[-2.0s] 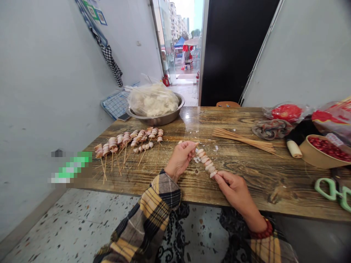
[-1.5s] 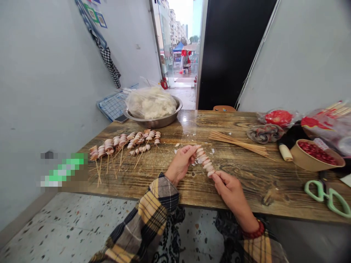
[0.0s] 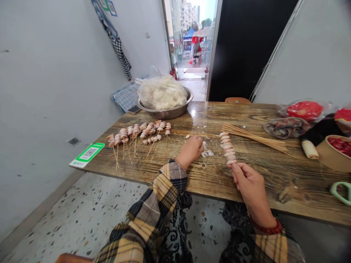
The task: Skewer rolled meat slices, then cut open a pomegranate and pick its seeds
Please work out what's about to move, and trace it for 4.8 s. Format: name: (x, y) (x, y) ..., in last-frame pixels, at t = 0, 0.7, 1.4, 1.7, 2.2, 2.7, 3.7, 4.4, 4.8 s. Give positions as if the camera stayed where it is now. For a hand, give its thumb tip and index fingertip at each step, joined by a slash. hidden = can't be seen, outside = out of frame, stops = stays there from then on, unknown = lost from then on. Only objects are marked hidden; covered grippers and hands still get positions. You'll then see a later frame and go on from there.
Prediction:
bamboo skewer of rolled meat slices: (228, 149) (223, 150) (213, 154) (212, 156) (211, 157) (211, 154) stops
left hand: (204, 144)/(202, 147) (192, 132)/(190, 129) (201, 137)/(201, 133) (201, 139)/(201, 138) (203, 139)/(202, 137) (201, 137)/(202, 135) (201, 137)/(199, 132) (203, 139)/(198, 133) (206, 139)/(202, 134)
right hand: (232, 165)/(227, 166) (229, 165)/(223, 168) (221, 169)/(219, 176) stops

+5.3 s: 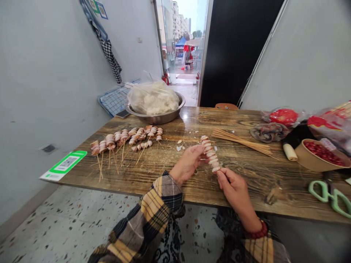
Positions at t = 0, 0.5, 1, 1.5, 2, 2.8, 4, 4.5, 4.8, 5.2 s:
bamboo skewer of rolled meat slices: (211, 153) (212, 145) (218, 141) (223, 141) (222, 142) (214, 145) (210, 149) stops
left hand: (207, 147)/(211, 149) (218, 149)/(218, 150) (226, 152)/(229, 155) (231, 154)/(232, 157) (227, 151)/(229, 152) (220, 145)/(222, 147) (209, 139)/(213, 144) (210, 139)/(214, 144) (209, 139)/(213, 144) (212, 143)/(213, 146)
right hand: (218, 173)/(213, 176) (221, 170)/(214, 168) (225, 169)/(218, 166) (227, 168)/(220, 168) (226, 168)/(219, 168) (222, 168)/(215, 169) (218, 172)/(211, 174) (219, 173)/(214, 180) (219, 173)/(213, 176) (218, 174)/(211, 174)

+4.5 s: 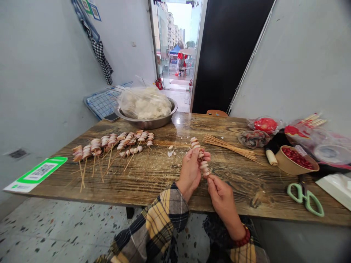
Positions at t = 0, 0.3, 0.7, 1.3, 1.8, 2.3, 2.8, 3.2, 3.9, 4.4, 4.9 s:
bamboo skewer of rolled meat slices: (200, 156) (200, 157) (201, 158) (201, 157) (199, 161) stops
left hand: (200, 146)/(204, 150) (200, 146)/(203, 151) (203, 150)/(204, 152) (204, 150)/(205, 151) (198, 145)/(200, 149) (197, 146)/(200, 149) (201, 149)/(202, 152) (190, 141)/(195, 144) (192, 142)/(195, 146) (193, 144)/(199, 147) (194, 145)/(199, 148)
right hand: (209, 179)/(204, 187) (209, 179)/(203, 182) (208, 180)/(201, 180) (209, 179)/(202, 180) (208, 181)/(201, 182) stops

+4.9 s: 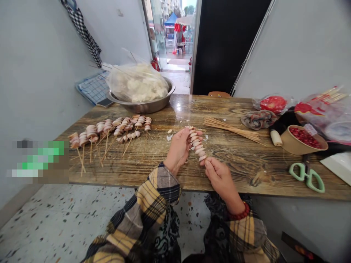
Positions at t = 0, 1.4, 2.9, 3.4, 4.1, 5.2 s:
bamboo skewer of rolled meat slices: (197, 145) (213, 139) (192, 147) stops
small pale meat piece: (169, 131) hidden (180, 127) stops
left hand: (192, 128)/(197, 131) (171, 129)/(171, 130) (182, 129)/(183, 127) (181, 129)/(180, 128) stops
right hand: (206, 163)/(200, 167) (214, 159)/(209, 159) (202, 167)/(197, 169) stops

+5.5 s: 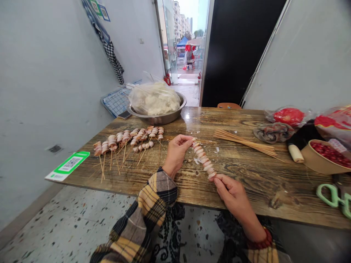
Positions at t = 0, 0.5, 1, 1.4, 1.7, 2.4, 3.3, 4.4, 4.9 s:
bamboo skewer of rolled meat slices: (203, 159) (204, 159) (207, 159) (205, 158) (202, 158) (204, 160) (220, 150) (215, 151) (200, 158)
left hand: (195, 141)/(193, 140) (196, 142)/(194, 141) (199, 143)/(199, 142) (198, 139)/(204, 140) (195, 137)/(200, 140) (196, 137)/(202, 141) (182, 143)/(183, 142) (187, 139)/(187, 146) (190, 142)/(189, 140)
right hand: (215, 179)/(209, 182) (215, 180)/(209, 182) (216, 179)/(210, 182) (215, 180)/(209, 181) (213, 180)/(207, 179) (214, 181)/(209, 183) (221, 175)/(220, 176) (220, 177)/(216, 178) (214, 182)/(209, 183)

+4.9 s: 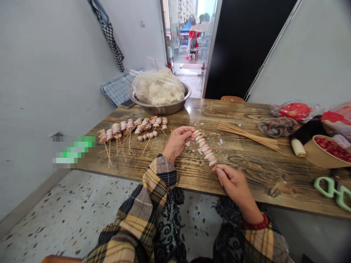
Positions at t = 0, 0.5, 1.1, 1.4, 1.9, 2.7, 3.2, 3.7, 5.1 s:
bamboo skewer of rolled meat slices: (205, 148) (206, 148) (202, 148) (206, 148) (224, 139) (233, 137) (233, 136) (231, 137) (223, 142)
left hand: (195, 132)/(194, 130) (192, 134)/(194, 131) (192, 131)/(190, 128) (191, 131)/(191, 131) (231, 149)/(230, 154) (241, 152)/(235, 158) (240, 148)/(238, 150) (235, 148)/(238, 151) (231, 138)/(226, 143)
right hand: (218, 170)/(212, 172) (217, 169)/(212, 172) (215, 171)/(210, 173) (217, 169)/(211, 170) (228, 161)/(222, 164) (235, 161)/(227, 163) (235, 161)/(226, 163) (235, 162)/(226, 164) (228, 165)/(221, 169)

